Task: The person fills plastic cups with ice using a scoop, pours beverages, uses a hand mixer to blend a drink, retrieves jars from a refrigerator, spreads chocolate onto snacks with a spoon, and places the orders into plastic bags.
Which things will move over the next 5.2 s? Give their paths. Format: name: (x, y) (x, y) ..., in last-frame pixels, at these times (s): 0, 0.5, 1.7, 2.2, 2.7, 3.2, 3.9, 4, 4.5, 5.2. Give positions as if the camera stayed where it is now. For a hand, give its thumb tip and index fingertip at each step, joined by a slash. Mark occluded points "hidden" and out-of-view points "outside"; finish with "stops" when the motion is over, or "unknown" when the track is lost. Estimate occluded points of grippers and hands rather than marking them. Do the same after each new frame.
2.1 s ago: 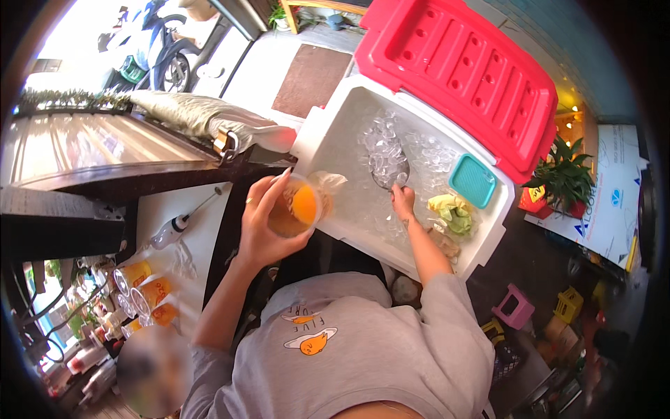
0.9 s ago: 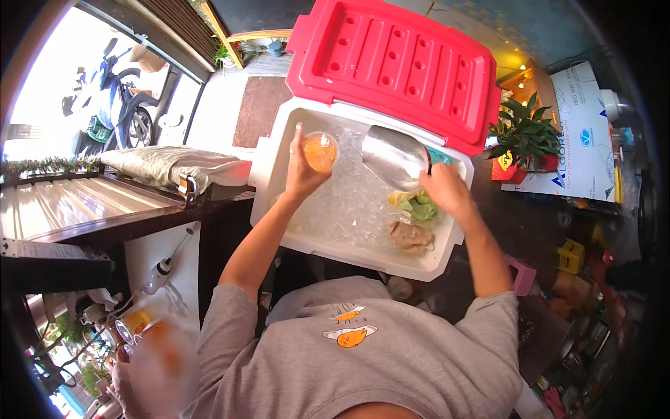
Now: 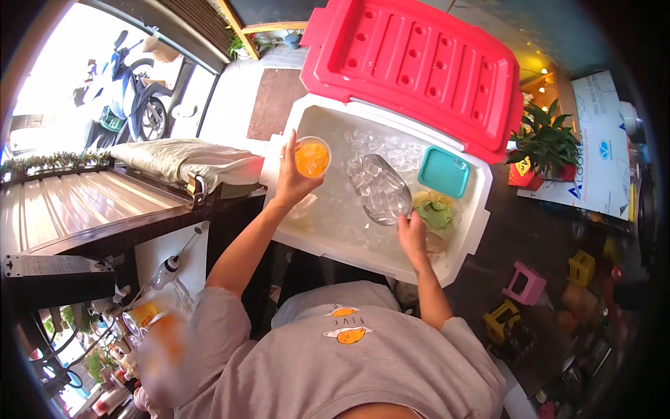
plastic cup of orange drink: (311, 158) (355, 160) (336, 165) (170, 395) outside outside (163, 381) stops
metal ice scoop: (380, 190) (402, 190) (409, 177) (370, 181) (372, 165) hidden hidden hidden (393, 166) hidden
plastic cup of brown drink: hidden hidden hidden hidden hidden (164, 381) (164, 381) (164, 381) (159, 376) (149, 412)
left hand: (320, 175)/(294, 131) (357, 176)/(344, 129) (340, 186)/(324, 138) (192, 404)/(136, 379) (159, 413)/(141, 417) (171, 413)/outside (166, 373)/(156, 383) (165, 379)/(157, 386) (162, 373)/(165, 386) (140, 412)/(145, 416)
right hand: (400, 212)/(403, 209) (426, 214)/(429, 202) (422, 209)/(420, 210) (382, 197)/(385, 206) (375, 178)/(378, 186) (370, 173)/(375, 180) (375, 178)/(380, 180) (376, 177)/(382, 179) (384, 159)/(394, 151) (185, 254)/(165, 243)

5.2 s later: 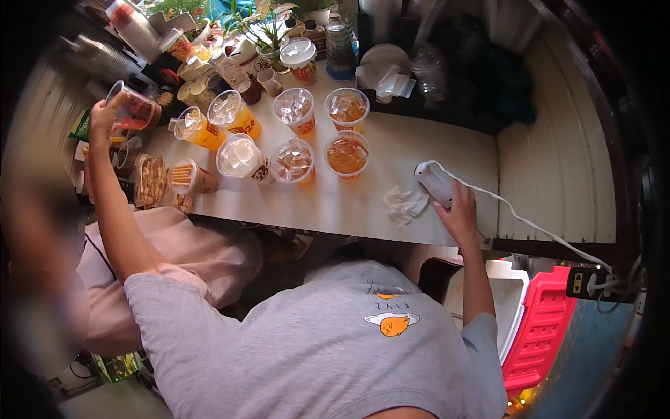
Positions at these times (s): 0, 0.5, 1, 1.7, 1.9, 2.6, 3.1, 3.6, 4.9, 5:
plastic cup of brown drink: (134, 109) (337, 213) (373, 217) (383, 212) (384, 213) (396, 211) (399, 219) (393, 218) stops
white electric hand mixer: (437, 184) (447, 169) (466, 240) (412, 243) (423, 244) (441, 261) (453, 262) (448, 272) (451, 260) (452, 259)
left hand: (128, 91)/(120, 99) (340, 238)/(321, 162) (380, 235)/(363, 189) (400, 230)/(376, 193) (401, 227)/(376, 191) (408, 225)/(383, 188) (409, 233)/(388, 195) (401, 224)/(382, 193) (401, 240)/(377, 196) (401, 240)/(377, 196)
right hand: (444, 202)/(457, 180) (447, 192)/(449, 165) (426, 255)/(462, 208) (389, 245)/(406, 227) (398, 245)/(417, 228) (410, 261)/(435, 244) (420, 260)/(450, 247) (416, 271)/(446, 259) (415, 261)/(446, 243) (416, 261)/(447, 243)

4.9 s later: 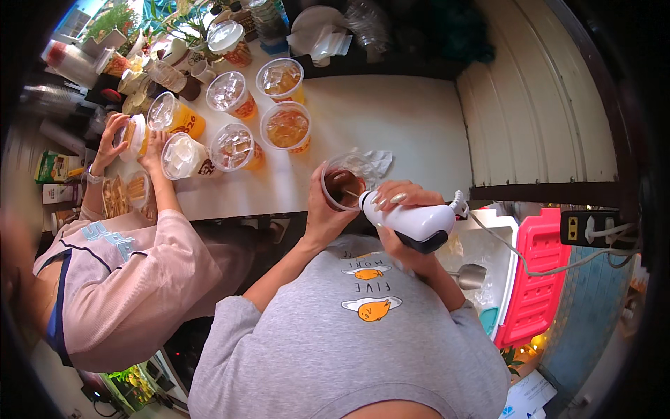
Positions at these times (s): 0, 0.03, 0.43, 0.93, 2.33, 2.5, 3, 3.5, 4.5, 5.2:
metal ice scoop: (470, 277) (470, 277) (470, 277) (470, 277) (470, 277) (470, 277) (470, 277) (459, 274) (483, 288) (492, 307)
plastic cup of brown drink: (345, 184) (347, 185) (345, 184) (344, 189) (343, 175) (342, 175) (339, 178) (371, 220) (482, 246) (495, 265)
white electric hand mixer: (410, 219) (412, 218) (413, 217) (424, 219) (426, 213) (450, 206) (437, 160) (427, 163) stops
left hand: (364, 205)/(329, 162) (364, 205)/(330, 163) (362, 205)/(333, 165) (349, 192)/(326, 162) (358, 200)/(330, 159) (357, 199)/(333, 157) (359, 212)/(346, 163) (367, 238)/(367, 203) (477, 262)/(488, 230) (488, 279)/(502, 252)
right hand: (375, 226)/(404, 201) (376, 226)/(404, 200) (378, 225)/(407, 198) (399, 228)/(434, 205) (396, 238)/(434, 195) (435, 291)/(470, 193) (418, 173)/(410, 159) (449, 266)/(436, 271) (475, 310)/(482, 305) (492, 332)/(501, 322)

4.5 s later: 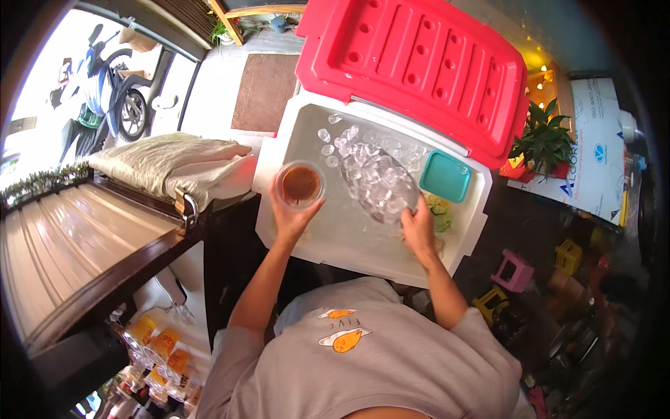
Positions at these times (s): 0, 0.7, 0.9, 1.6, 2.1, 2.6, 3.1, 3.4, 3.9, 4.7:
metal ice scoop: (379, 184) (410, 190) (408, 191) (418, 191) (426, 193) (427, 195) (383, 166) (333, 202) hidden hidden
plastic cup of brown drink: (299, 185) (342, 166) (348, 165) (354, 168) (351, 173) (347, 179) (276, 244) (209, 347) (193, 350) (177, 328)
left hand: (323, 198)/(280, 171) (361, 184)/(327, 146) (368, 184)/(336, 146) (374, 190)/(345, 149) unknown
right hand: (406, 208)/(411, 186) (449, 211)/(451, 180) (448, 210)/(450, 179) (459, 213)/(463, 180) (464, 219)/(471, 187) (469, 225)/(479, 192) (396, 185)/(405, 174) (297, 235)/(288, 220) (99, 292)/(95, 294) (161, 336)/(153, 340)

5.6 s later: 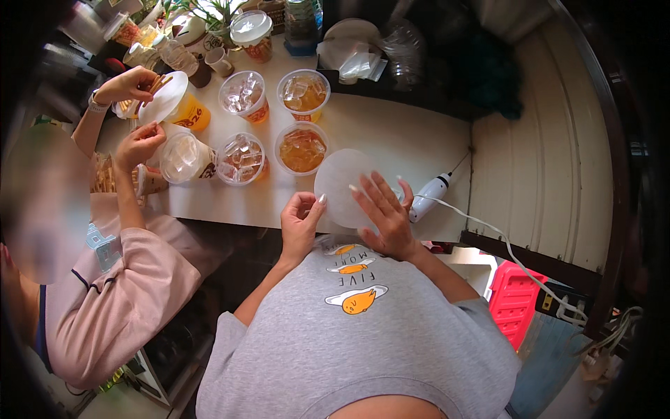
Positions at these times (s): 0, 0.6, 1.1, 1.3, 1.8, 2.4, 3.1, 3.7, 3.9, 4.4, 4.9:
round translucent sealing sheet: (348, 186) (335, 194) (344, 202) (349, 200) (351, 196) (329, 213) (325, 208) (307, 305) (307, 305) hidden hidden
left hand: (323, 201)/(319, 201) (324, 204)/(324, 205) (322, 202)/(322, 204) (321, 202)/(322, 204) (319, 202)/(320, 204) (323, 199)/(327, 201) (322, 195)/(330, 199) (301, 293)/(302, 289) (294, 319)/(296, 317) (339, 342)/(341, 339) (379, 349)/(382, 347)
right hand: (355, 227)/(356, 190) (346, 221)/(339, 185) (356, 211)/(354, 179) (350, 216)/(340, 191) (347, 215)/(337, 191) (299, 182)/(289, 164) outside (282, 329)/(271, 321) (261, 330)/(259, 330) (273, 306)/(270, 303) (273, 394)/(271, 392)

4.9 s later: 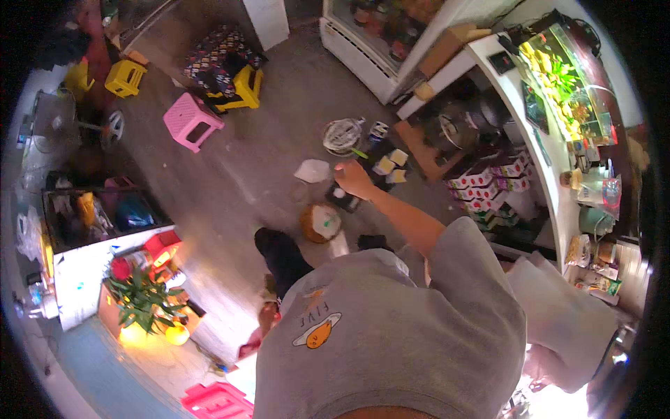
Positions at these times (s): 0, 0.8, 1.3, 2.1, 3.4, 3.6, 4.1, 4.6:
glass refrigerator door: (382, 29) (382, 29) outside outside (510, 159) (512, 155) (521, 141) (564, 124)
left hand: (275, 304)/(270, 303) (179, 122)/(185, 121) (219, 46)/(224, 49) (231, 2)/outside unknown
right hand: (338, 176)/(338, 171) (312, 32)/(319, 28) outside outside (375, 201)/(385, 228) (368, 198)/(383, 218) (346, 199)/(368, 207) (363, 62)/(363, 67)

